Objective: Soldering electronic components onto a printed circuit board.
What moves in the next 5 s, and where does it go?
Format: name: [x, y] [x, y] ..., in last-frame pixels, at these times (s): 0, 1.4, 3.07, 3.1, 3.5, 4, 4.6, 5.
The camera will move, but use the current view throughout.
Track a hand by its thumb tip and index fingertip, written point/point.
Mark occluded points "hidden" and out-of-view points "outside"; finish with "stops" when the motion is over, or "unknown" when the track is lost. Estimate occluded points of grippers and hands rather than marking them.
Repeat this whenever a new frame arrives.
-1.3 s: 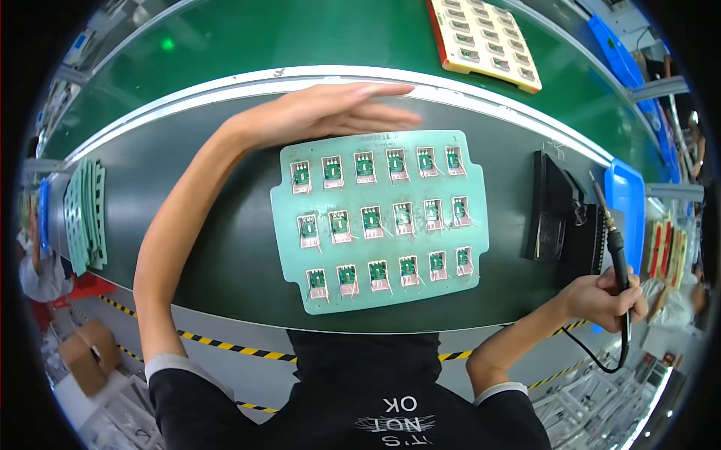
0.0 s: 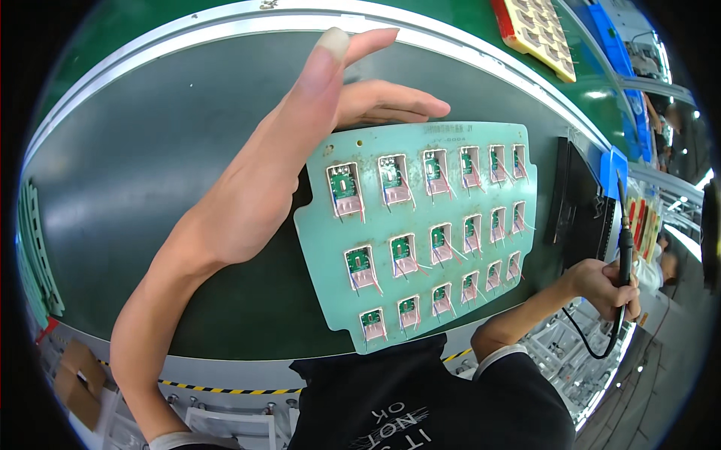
pale green slotted cover plate: [434, 242] [446, 239] [439, 235] [441, 236] [445, 231] stops
left hand: [306, 29]/[393, 47] [386, 131]/[413, 95] [394, 183]/[417, 104] [398, 184]/[422, 103] [394, 180]/[420, 98] [380, 174]/[426, 94] [388, 174]/[431, 98] [409, 145]/[441, 90]
right hand: [638, 290]/[629, 287] [632, 294]/[616, 297] [639, 288]/[632, 285] stops

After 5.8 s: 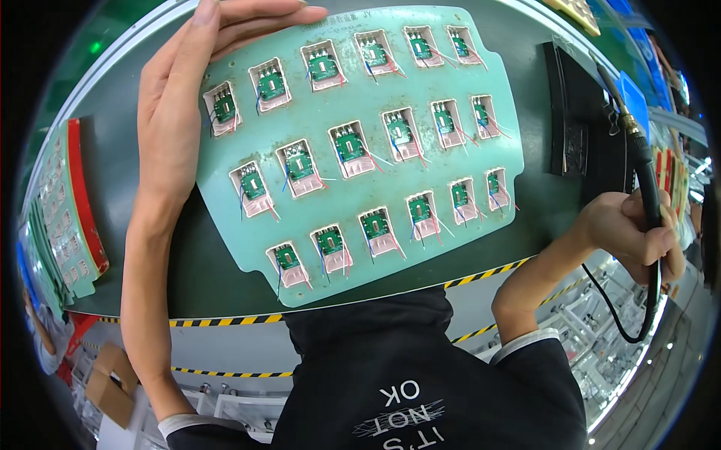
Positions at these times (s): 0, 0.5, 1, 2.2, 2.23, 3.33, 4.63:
black soldering iron: [641, 155] [638, 162] [644, 169] [637, 169] [639, 171] [636, 170] [637, 159]
pale green slotted cover plate: [370, 144] [369, 143] [357, 146] [384, 143] [384, 142] [357, 141] [294, 150]
left hand: [211, 2]/[291, 5] [208, 3]/[284, 10] [203, 6]/[269, 11] [202, 6]/[286, 19] [204, 5]/[289, 19] [203, 9]/[293, 19] [148, 2]/[281, 4]
right hand: [674, 229]/[669, 226] [669, 228]/[664, 227] [641, 242]/[658, 213] [669, 238]/[657, 229] [669, 239]/[657, 231] [666, 235]/[655, 236] [674, 223]/[661, 231]

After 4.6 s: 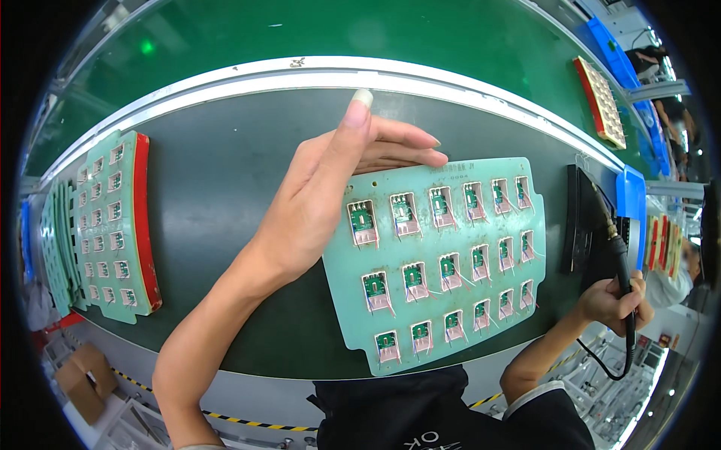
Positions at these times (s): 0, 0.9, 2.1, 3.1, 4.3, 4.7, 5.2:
black soldering iron: [618, 251] [619, 250] [617, 283] [610, 353] [592, 317] [589, 297] [570, 275]
pale green slotted cover plate: [453, 269] [448, 264] [391, 242] [377, 7] outside [343, 33] [35, 230]
cream circuit board tray: hidden hidden hidden [393, 22] [436, 27] stops
left hand: [351, 94]/[428, 144] [354, 100]/[419, 141] [340, 256]/[339, 237] [365, 23]/[383, 28] [426, 12]/[417, 17] [207, 92]/[269, 85] unknown
right hand: [644, 289]/[634, 296] [644, 290]/[634, 297] [612, 287]/[623, 296] [618, 337]/[617, 350] [599, 308]/[600, 320] [598, 306]/[595, 302] [583, 291]/[586, 286]

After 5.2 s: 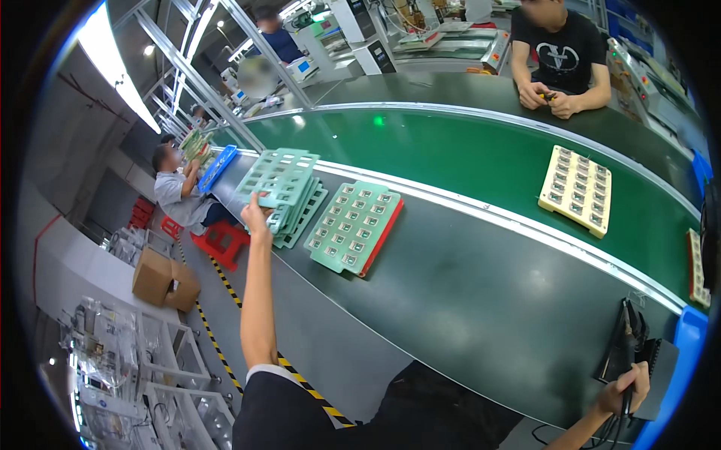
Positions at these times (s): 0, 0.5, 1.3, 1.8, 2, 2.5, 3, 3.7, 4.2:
black soldering iron: [629, 358] [625, 352] [626, 350] [627, 344] [624, 343] [609, 349] [516, 291] [504, 282] [518, 289]
pale green slotted cover plate: [276, 177] [272, 205] [282, 204] [260, 190] stops
green-covered circuit board tray with red base: [355, 227] [355, 227] [355, 227] [355, 226] [355, 227] [366, 232] [382, 237] [391, 243] [390, 244]
left hand: [255, 194]/[266, 195] [253, 224]/[256, 229] [256, 227]/[267, 241] [319, 204]/[331, 201] [319, 202]/[330, 196] [342, 199]/[356, 189] [383, 201]/[403, 192] [399, 208]/[418, 201] [398, 210]/[418, 200]
right hand: [636, 372]/[639, 368] [634, 363]/[636, 360] [633, 359]/[636, 356] [633, 360]/[635, 355] [630, 359]/[632, 354] [617, 366]/[621, 362] [526, 306]/[527, 303] [513, 299]/[517, 296] [526, 308]/[531, 304]

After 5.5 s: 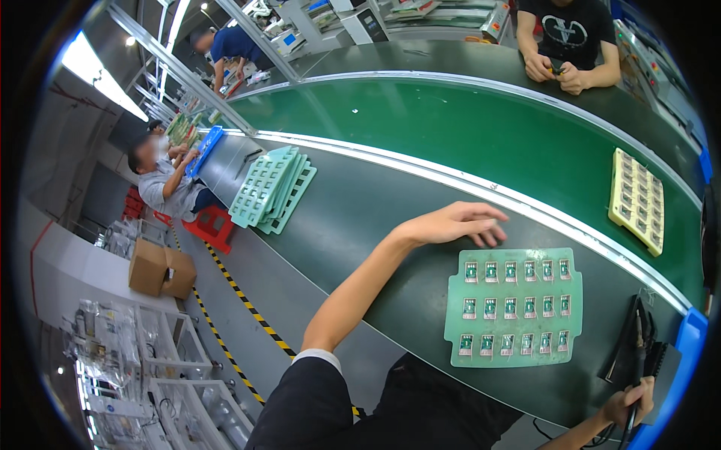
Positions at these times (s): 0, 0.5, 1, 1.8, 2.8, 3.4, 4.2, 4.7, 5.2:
left hand: [493, 225]/[507, 222] [436, 251]/[452, 248] [480, 246]/[490, 253] [488, 244]/[499, 256] [482, 250]/[493, 255] [485, 262]/[494, 256] [473, 277]/[486, 251] stops

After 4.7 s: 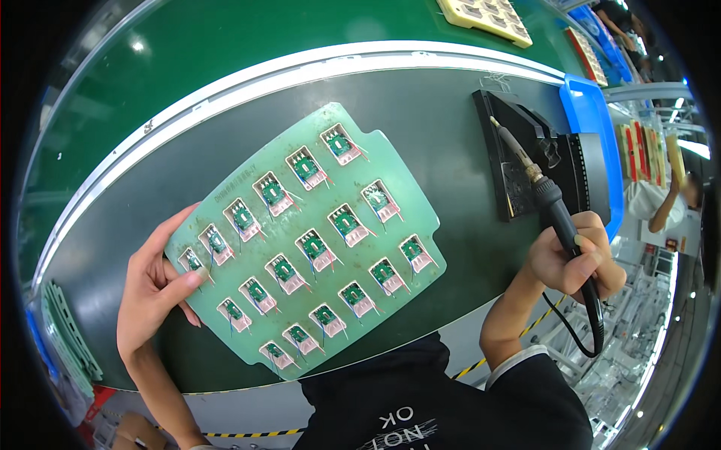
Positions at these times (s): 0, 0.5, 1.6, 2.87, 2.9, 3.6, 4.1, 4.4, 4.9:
green-covered circuit board tray with red base: [303, 258] [306, 253] [307, 251] [284, 275] [284, 276] [290, 267] [297, 258] [300, 254] [295, 250]
left hand: [200, 274]/[193, 210] [200, 269]/[193, 206] [197, 266]/[196, 207] [188, 281]/[188, 213] [189, 281]/[188, 213] [189, 276]/[186, 210] [187, 272]/[187, 213] [189, 269]/[188, 213] [180, 259]/[184, 213]
right hand: [589, 254]/[593, 246] [598, 247]/[593, 243] [602, 241]/[600, 241] [601, 231]/[597, 239] [601, 231]/[597, 240] [604, 234]/[600, 237] [602, 237]/[601, 241] [599, 243]/[598, 240] [595, 246]/[597, 241]

